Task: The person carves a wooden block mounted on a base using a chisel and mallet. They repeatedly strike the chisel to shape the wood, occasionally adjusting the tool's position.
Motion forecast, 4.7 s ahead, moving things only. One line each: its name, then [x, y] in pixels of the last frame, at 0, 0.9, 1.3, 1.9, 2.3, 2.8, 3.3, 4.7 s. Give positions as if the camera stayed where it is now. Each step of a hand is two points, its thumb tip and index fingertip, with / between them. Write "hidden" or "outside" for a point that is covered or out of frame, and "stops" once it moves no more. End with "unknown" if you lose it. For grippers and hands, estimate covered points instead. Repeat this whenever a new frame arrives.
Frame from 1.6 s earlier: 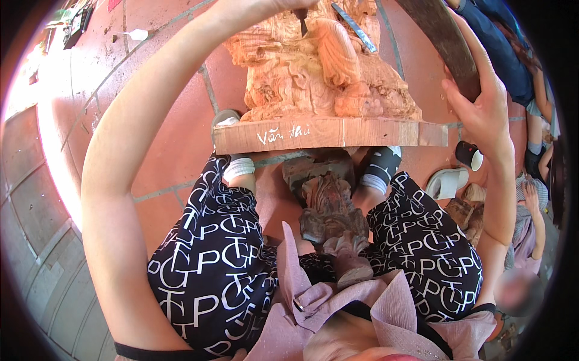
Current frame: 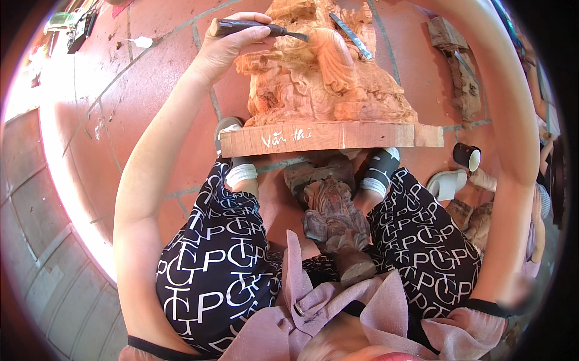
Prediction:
dark-handled chisel: [257, 30] [257, 34] [260, 33] [257, 46] [265, 35] [256, 44] [255, 33] [265, 7]
long wooden mallet: hidden outside outside [334, 3] [300, 4] outside outside [421, 21]
left hand: [267, 27]/[271, 19] [271, 34]/[274, 26] [262, 33]/[266, 21] [265, 45]/[264, 32] [270, 33]/[272, 26] [268, 44]/[269, 33] [260, 29]/[262, 23] [279, 6]/[271, 1]
right hand: outside outside outside [335, 22]/outside outside [324, 1]/outside [329, 9]/outside [407, 48]/[403, 22]

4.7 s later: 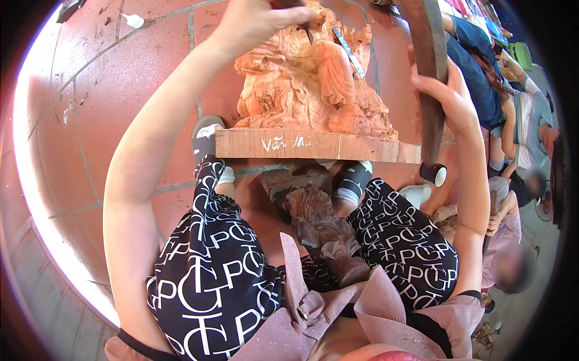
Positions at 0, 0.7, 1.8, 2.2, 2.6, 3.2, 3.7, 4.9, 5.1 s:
dark-handled chisel: [295, 8] [384, 37] [378, 27] [376, 28] [381, 38] outside [269, 18] [289, 64] outside
long wooden mallet: [431, 59] [458, 94] [444, 79] [455, 80] [432, 70] [427, 108] [403, 120] [396, 116] [398, 119]
left hand: [309, 12]/[302, 5] [365, 45]/[369, 35] [362, 41]/[368, 30] [363, 44]/[369, 34] [366, 47]/[371, 38] outside [278, 34]/[282, 22] [296, 70]/[304, 62] [302, 16]/[296, 12]
right hand: [414, 79]/[413, 55] [427, 119]/[443, 95] [432, 115]/[446, 90] [433, 111]/[449, 89] [429, 103]/[445, 81] [413, 135]/[416, 106] [396, 147]/[390, 125] [390, 142]/[385, 122] [394, 144]/[386, 123]

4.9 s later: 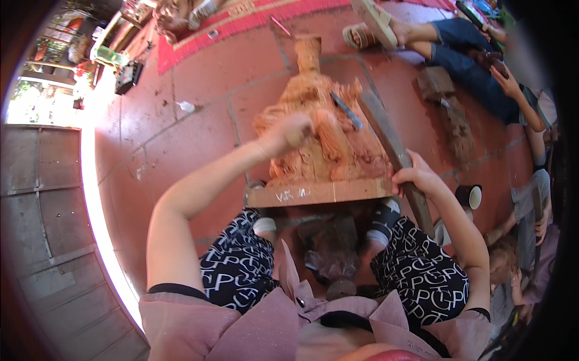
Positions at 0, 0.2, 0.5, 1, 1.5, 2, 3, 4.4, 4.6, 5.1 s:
dark-handled chisel: [299, 133] [273, 77] [293, 75] [288, 78] [287, 85] [290, 83] [289, 78] [295, 82] [294, 83] [302, 79]
long wooden mallet: [396, 152] [397, 154] [398, 154] [399, 152] [399, 153] [402, 153] [393, 146] [390, 128] [372, 96] hidden
left hand: [306, 136]/[310, 128] [293, 93]/[291, 89] [307, 93]/[302, 86] [305, 89]/[301, 86] [306, 91]/[300, 91] [308, 91]/[303, 91] [306, 85]/[303, 86] [310, 91]/[307, 90] [309, 93]/[305, 91] [318, 91]/[313, 88]
right hand: [395, 178]/[390, 161] [396, 179]/[390, 161] [397, 177]/[391, 161] [399, 177]/[391, 161] [401, 179]/[392, 163] [401, 178]/[393, 162] [392, 175]/[384, 155] [393, 163]/[383, 137] [378, 126]/[364, 90] [315, 24]/[284, 12]

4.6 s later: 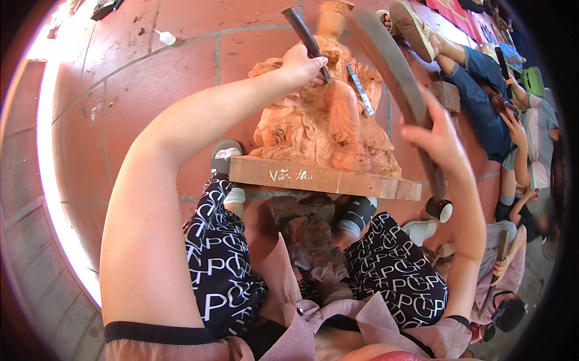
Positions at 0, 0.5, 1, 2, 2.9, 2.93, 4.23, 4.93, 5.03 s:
dark-handled chisel: [308, 43] [318, 43] [323, 41] [308, 45] [308, 43] [308, 42] [363, 42] [387, 81] [383, 73]
long wooden mallet: [407, 95] hidden hidden outside hidden hidden [441, 85] [465, 111] [460, 109]
left hand: [322, 60]/[316, 56] [333, 62]/[326, 56] [335, 61]/[329, 62] [326, 60]/[322, 59] [327, 62]/[320, 56] [324, 63]/[317, 56] [367, 63]/[365, 37] [374, 91]/[397, 76] [371, 86]/[394, 72]
right hand: [404, 127]/[398, 84] outside outside [364, 4]/outside outside outside [424, 114]/[425, 94] [432, 135]/[448, 117] [432, 133]/[446, 116]

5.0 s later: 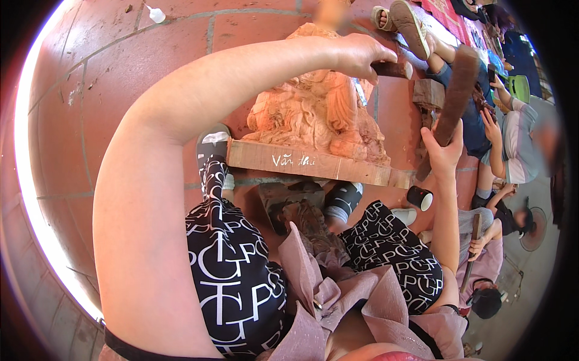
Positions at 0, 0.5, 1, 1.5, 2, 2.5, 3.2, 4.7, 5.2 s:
dark-handled chisel: [383, 68] [374, 53] [382, 61] [378, 63] [371, 79] [328, 11] [333, 36] [333, 36] [351, 45]
long wooden mallet: [452, 108] [432, 101] [434, 98] [442, 98] [421, 106] [429, 107] [394, 133] [401, 90] [405, 88]
left hand: [370, 78]/[393, 67] [367, 71]/[385, 53] [373, 74]/[392, 56] [370, 78]/[394, 61] [360, 85]/[381, 80] [336, 25]/[339, 11] [340, 53]/[342, 41] [338, 47]/[343, 35] [352, 60]/[354, 50]
right hand: [424, 127]/[439, 113] [421, 127]/[433, 110] [419, 127]/[433, 107] [422, 127]/[436, 109] [417, 130]/[430, 107] [413, 136]/[423, 114] [383, 159]/[381, 137] [411, 128]/[422, 99] [410, 128]/[423, 100]

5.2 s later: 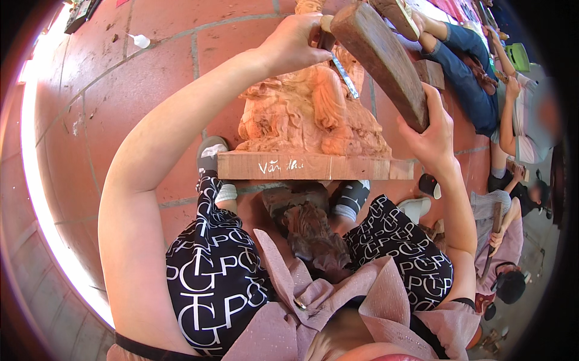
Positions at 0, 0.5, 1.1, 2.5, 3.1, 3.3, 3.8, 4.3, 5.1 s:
dark-handled chisel: [327, 38] [339, 57] [279, 15] [289, 41] [292, 41] [293, 41] [307, 41] [311, 41] [297, 43]
long wooden mallet: [391, 72] [387, 69] [409, 95] [398, 134] [397, 134] [398, 134] [397, 120] [406, 42] [380, 45]
left hand: [331, 53]/[331, 43] [336, 66]/[352, 55] [289, 31]/[285, 19] [293, 48]/[289, 28] [296, 48]/[295, 26] [296, 49]/[295, 25] [311, 46]/[316, 27] [313, 48]/[317, 31] [296, 60]/[298, 40]
right hand: [403, 115]/[413, 82] [406, 110]/[416, 77] [396, 135]/[400, 103] [392, 161]/[387, 143] [391, 162]/[386, 144] [391, 162]/[387, 144] [392, 152]/[389, 125] [414, 59]/[393, 1] [411, 71]/[388, 14]

